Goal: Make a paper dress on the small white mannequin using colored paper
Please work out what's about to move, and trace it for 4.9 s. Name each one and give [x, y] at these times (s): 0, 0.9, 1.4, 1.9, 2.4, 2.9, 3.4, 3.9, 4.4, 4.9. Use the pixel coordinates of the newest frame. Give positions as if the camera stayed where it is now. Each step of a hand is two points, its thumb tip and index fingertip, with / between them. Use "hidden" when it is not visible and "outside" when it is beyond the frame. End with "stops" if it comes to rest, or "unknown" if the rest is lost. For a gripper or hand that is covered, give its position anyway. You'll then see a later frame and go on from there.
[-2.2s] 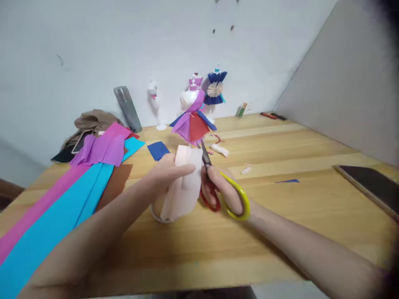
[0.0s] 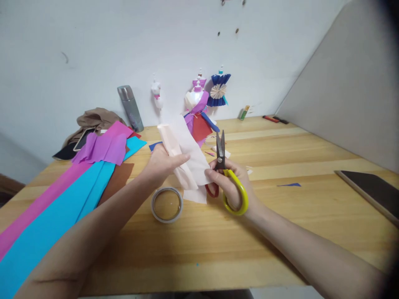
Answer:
folded pale pink crepe paper: [185, 153] [163, 134] [166, 134] [166, 135] [165, 137] [167, 140] [179, 149] [179, 150] [180, 151] [173, 145]
red and yellow scissors: [225, 174] [214, 188] stops
left hand: [196, 156]/[190, 150] [178, 135]/[169, 125] [178, 140]/[172, 129] [178, 140]/[171, 131] [179, 140]/[173, 130] [179, 141]/[173, 130] [187, 151]/[184, 140] [187, 151]/[184, 139] [189, 153]/[187, 143] [184, 146]/[178, 136]
right hand: [202, 169]/[211, 172] [199, 184]/[196, 187] [200, 181]/[201, 190] [199, 180]/[206, 196] [198, 178]/[206, 196] [202, 178]/[201, 194] [202, 178]/[201, 195] [203, 178]/[201, 193] [203, 178]/[204, 198] [202, 180]/[196, 189]

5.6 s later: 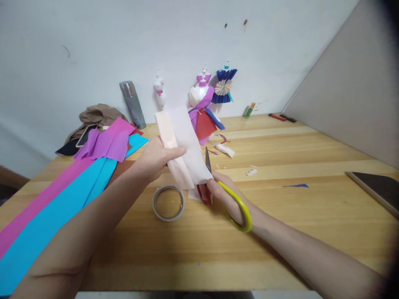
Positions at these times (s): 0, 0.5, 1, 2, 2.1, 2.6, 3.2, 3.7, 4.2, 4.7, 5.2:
folded pale pink crepe paper: [183, 149] [183, 150] [183, 151] [188, 156] [188, 156] [191, 159] [191, 160] [191, 161] [191, 161] [192, 161] [157, 144]
left hand: [195, 150]/[191, 141] [195, 150]/[190, 141] [196, 148]/[190, 142] [200, 159]/[194, 148] [201, 161]/[195, 149] [204, 164]/[196, 153] [205, 163]/[198, 153] [207, 160]/[201, 151] [206, 164]/[200, 153] [204, 163]/[200, 152] [165, 149]/[162, 142]
right hand: [206, 180]/[207, 197] [208, 178]/[209, 195] [209, 176]/[208, 194] [211, 176]/[208, 198] [211, 176]/[208, 198] [210, 174]/[207, 198] [213, 173]/[210, 199] [212, 172]/[212, 200] [213, 174]/[209, 197] [215, 171]/[219, 205] [219, 165]/[204, 186]

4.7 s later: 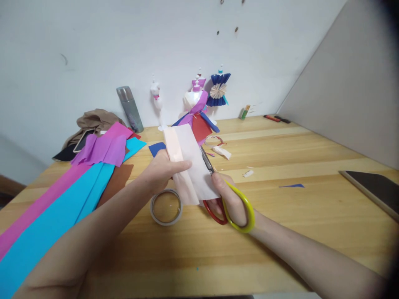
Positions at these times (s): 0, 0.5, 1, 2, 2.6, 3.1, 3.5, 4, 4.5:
folded pale pink crepe paper: [189, 164] [155, 148] [140, 155] [106, 171] stops
red and yellow scissors: [223, 189] [219, 191] [219, 192] [220, 194] [199, 263] [200, 258] [199, 241] [206, 198] [210, 201]
small pale pink paper rectangle: [192, 201] [192, 201] [192, 201] [201, 185] [206, 182] stops
thin pale pink paper strip: hidden hidden hidden [187, 190] [235, 171] [236, 170] [228, 171] stops
left hand: [200, 166]/[196, 155] [162, 153]/[159, 146] unknown
right hand: [211, 174]/[216, 208] [214, 169]/[201, 189] unknown

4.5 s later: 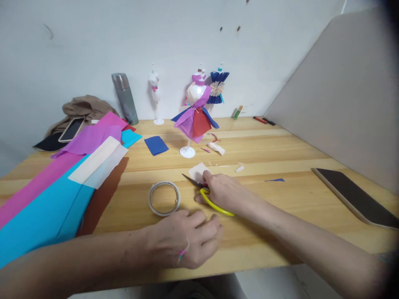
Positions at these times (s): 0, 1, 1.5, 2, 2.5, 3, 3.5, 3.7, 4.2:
thin pale pink paper strip: [222, 165] [222, 165] [222, 165] [214, 164] [223, 168] [233, 174] [223, 164] hidden hidden
left hand: [208, 237]/[216, 227] [202, 229]/[204, 225] [201, 229]/[204, 224] [201, 231]/[205, 224] [201, 229]/[205, 223] [200, 229]/[207, 221] stops

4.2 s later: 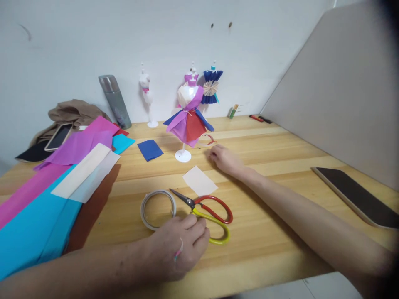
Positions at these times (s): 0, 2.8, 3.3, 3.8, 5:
folded pale pink crepe paper: [87, 173] [100, 170] [85, 173] [85, 173] [98, 169]
dark blue paper square: [150, 149] [150, 149] [149, 149] [150, 157] [137, 139]
left hand: [197, 245]/[207, 231] [106, 158]/[104, 162] [155, 157]/[153, 153] [140, 148]/[140, 152] [93, 159]/[98, 156]

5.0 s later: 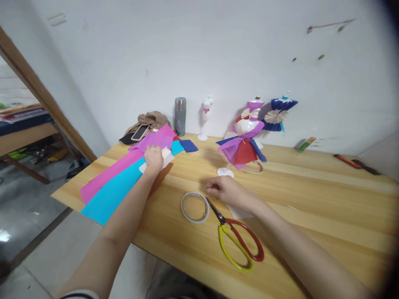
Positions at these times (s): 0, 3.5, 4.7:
folded pale pink crepe paper: [161, 159] [190, 166] [190, 166]
purple crepe paper piece: [148, 144] [163, 136] [174, 140]
left hand: [159, 152]/[161, 151] [149, 129]/[149, 129] unknown

